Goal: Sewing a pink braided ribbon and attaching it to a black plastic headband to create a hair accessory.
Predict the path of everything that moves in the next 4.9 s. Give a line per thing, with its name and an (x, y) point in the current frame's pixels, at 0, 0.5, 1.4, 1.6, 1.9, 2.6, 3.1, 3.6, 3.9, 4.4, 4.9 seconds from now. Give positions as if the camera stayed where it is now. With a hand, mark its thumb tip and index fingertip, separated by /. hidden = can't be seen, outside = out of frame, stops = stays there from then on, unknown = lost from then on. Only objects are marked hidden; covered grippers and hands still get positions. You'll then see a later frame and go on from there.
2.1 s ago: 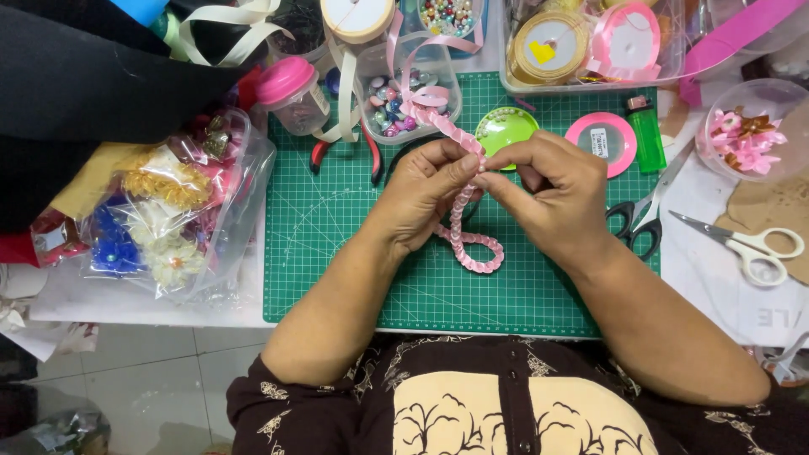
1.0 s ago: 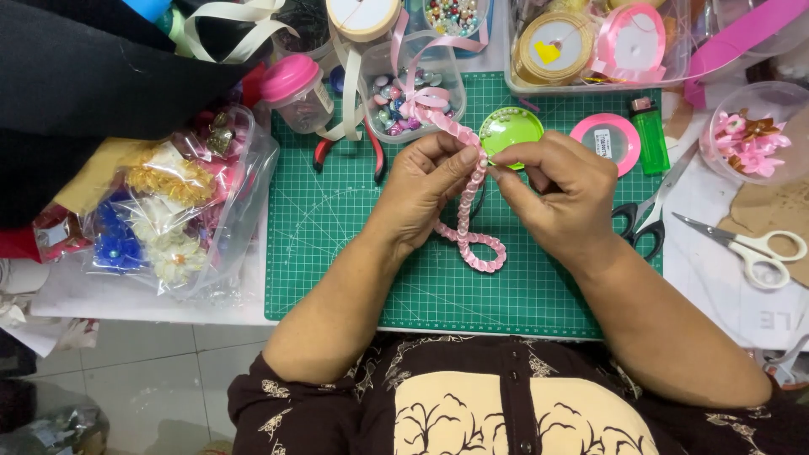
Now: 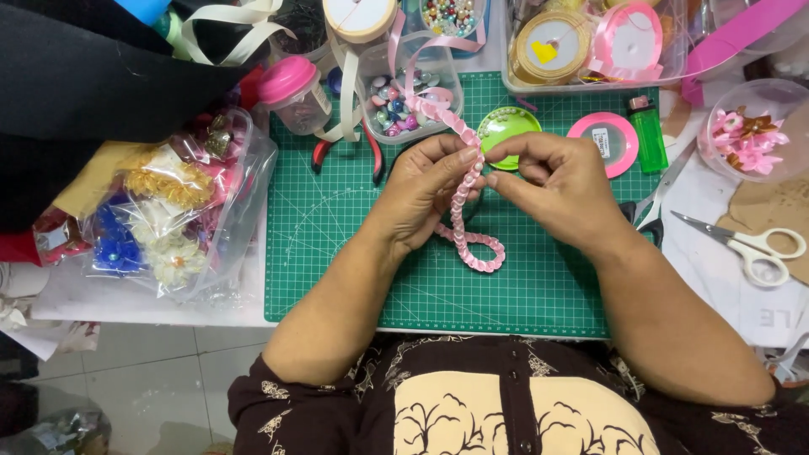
sewing needle with thread: (488, 168) (512, 144) (520, 143) (522, 145) (528, 134) (500, 136) (501, 130) (494, 139) (494, 137) (489, 136) (485, 136)
left hand: (477, 150)/(473, 153) (474, 150)/(471, 152) (483, 157)/(482, 171) (472, 151)/(484, 145) (460, 142)/(467, 141) (459, 136)/(466, 139) (452, 134)/(455, 139) stops
right hand: (493, 180)/(491, 159) (517, 144)/(517, 143) (528, 138)/(524, 139) (534, 145)/(526, 144) (550, 131)/(527, 130) (511, 135)/(501, 133) (512, 131)/(504, 128) (501, 140)/(496, 138) (503, 138)/(497, 137) (496, 139)/(493, 136) (491, 135)/(487, 136)

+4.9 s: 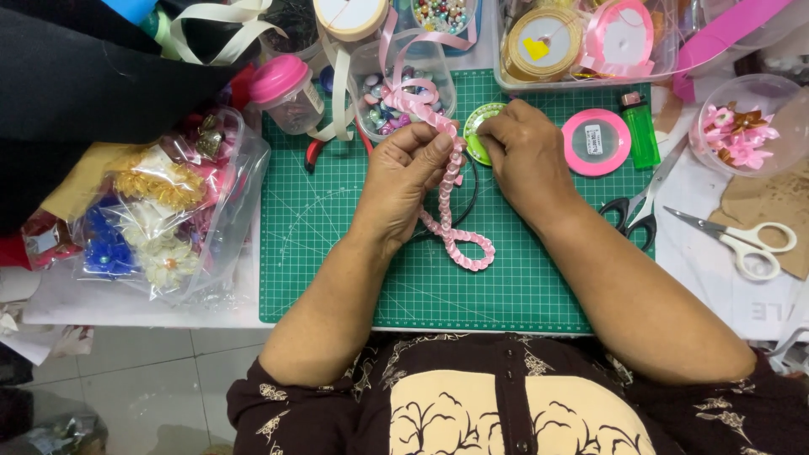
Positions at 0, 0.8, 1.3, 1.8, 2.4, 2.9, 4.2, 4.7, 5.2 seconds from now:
pink braided ribbon: (447, 183) (441, 183) (445, 181) (456, 182) (464, 184) stops
sewing needle with thread: (479, 134) (476, 133) (476, 132) (487, 129) (471, 147) stops
left hand: (446, 137)/(447, 139) (442, 126)/(446, 136) (443, 127)/(447, 128) (443, 131)/(445, 120) (457, 138)/(451, 129) (456, 135)/(449, 128) (453, 128)/(453, 136) stops
right hand: (485, 133)/(481, 134) (486, 135)/(479, 133) (484, 134)/(479, 131) (496, 124)/(494, 123) (480, 147)/(476, 140) (475, 150)/(474, 144) stops

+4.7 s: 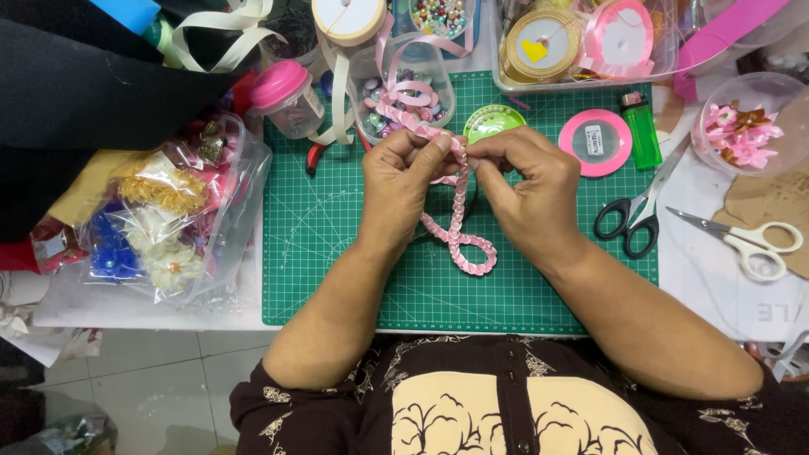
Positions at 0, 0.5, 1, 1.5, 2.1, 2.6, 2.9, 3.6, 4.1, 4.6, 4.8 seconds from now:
pink braided ribbon: (461, 185) (462, 185) (464, 185) (464, 185) (465, 185) (465, 191) (484, 187) (479, 196) stops
sewing needle with thread: (468, 154) (466, 155) (466, 156) (466, 155) (466, 151) (482, 148) (507, 132) (524, 125) (700, 37) (756, 38) (770, 36)
left hand: (448, 137)/(451, 139) (445, 139)/(450, 139) (445, 140)/(451, 138) (452, 142)/(454, 140) (461, 153)/(462, 151) (489, 162)/(484, 134) (476, 160)/(487, 148) (488, 173)/(491, 185) (489, 187)/(490, 199) stops
right hand: (477, 150)/(466, 147) (472, 152)/(465, 148) (472, 154)/(466, 148) (472, 151)/(467, 147) (477, 150)/(465, 136) (484, 143)/(475, 136) (510, 124)/(503, 123) (544, 103)/(535, 101) (687, 41)/(677, 42) (778, 23)/(767, 17) (795, 26)/(786, 9)

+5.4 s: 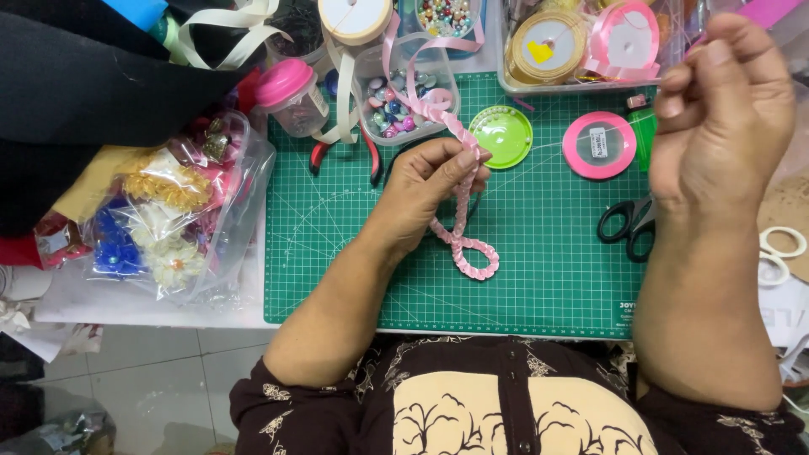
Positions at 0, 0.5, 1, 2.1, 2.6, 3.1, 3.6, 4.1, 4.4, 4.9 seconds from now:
sewing needle with thread: (698, 43) (484, 162) (515, 140) (492, 157) (481, 154) (495, 139) (481, 152) stops
left hand: (474, 157)/(486, 158) (463, 152)/(469, 158) (471, 146)/(472, 151) (466, 144)/(467, 148) (463, 144)/(466, 149) (459, 140)/(463, 144) (467, 144)/(465, 145) (469, 143)/(468, 144) (471, 144)/(472, 146) (477, 150)/(474, 141)
right hand: (701, 42)/(718, 28) (490, 165)/(488, 155) (527, 141)/(515, 136) (504, 156)/(491, 158) (497, 157)/(481, 153) (507, 145)/(498, 125) (489, 155)/(479, 134) stops

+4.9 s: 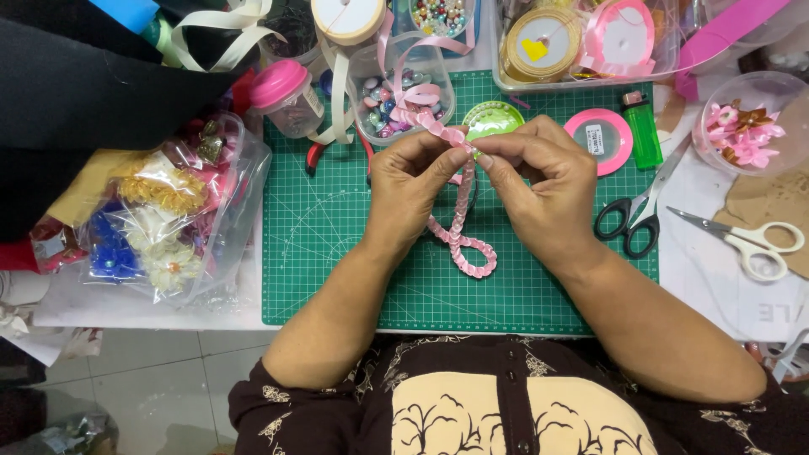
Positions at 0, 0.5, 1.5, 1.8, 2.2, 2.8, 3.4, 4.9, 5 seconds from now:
left hand: (472, 148)/(470, 140) (444, 135)/(450, 121) (445, 146)/(444, 118) (446, 148)/(446, 119) (446, 148)/(447, 119) (451, 152)/(449, 120) (455, 151)/(450, 117) (471, 161)/(450, 113) (472, 162)/(451, 115)
right hand: (484, 151)/(477, 137) (482, 152)/(470, 141) (481, 155)/(468, 147) (480, 153)/(467, 147) (478, 152)/(467, 145) (479, 148)/(476, 138) (486, 143)/(480, 146) (483, 147)/(481, 157) (484, 145)/(482, 155)

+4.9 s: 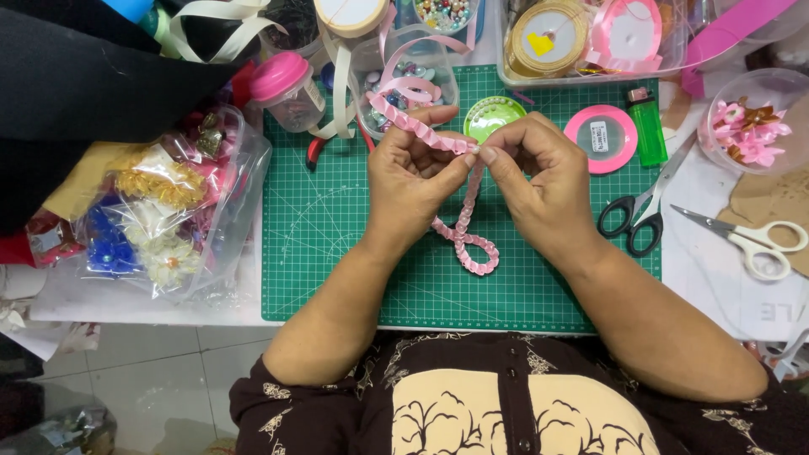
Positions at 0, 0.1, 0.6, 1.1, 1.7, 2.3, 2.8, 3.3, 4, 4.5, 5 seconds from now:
pink braided ribbon: (474, 181) (474, 181) (472, 180) (468, 182) (463, 184) (469, 162) (489, 188) (480, 198) (475, 193) (487, 180) (493, 189)
sewing needle with thread: (479, 148) (479, 148) (478, 147) (477, 152) (480, 154) (479, 154) (517, 147) (645, 82) (744, 42) hidden hidden
left hand: (475, 158)/(454, 108) (476, 159)/(455, 110) (470, 152)/(450, 106) (455, 139)/(455, 126) (467, 148)/(462, 132) (472, 160)/(464, 130) (492, 187)/(494, 141) (476, 190)/(484, 184) (483, 180)/(497, 160) (481, 183)/(501, 180) (484, 195)/(493, 205)
right hand: (488, 143)/(485, 153) (489, 141)/(486, 151) (488, 143)/(482, 140) (484, 149)/(481, 143) (483, 151)/(482, 142) (484, 147)/(473, 144) (543, 111)/(538, 116) (673, 48)/(666, 59) (758, 27)/(751, 45) outside/(755, 41) (506, 190)/(483, 161)

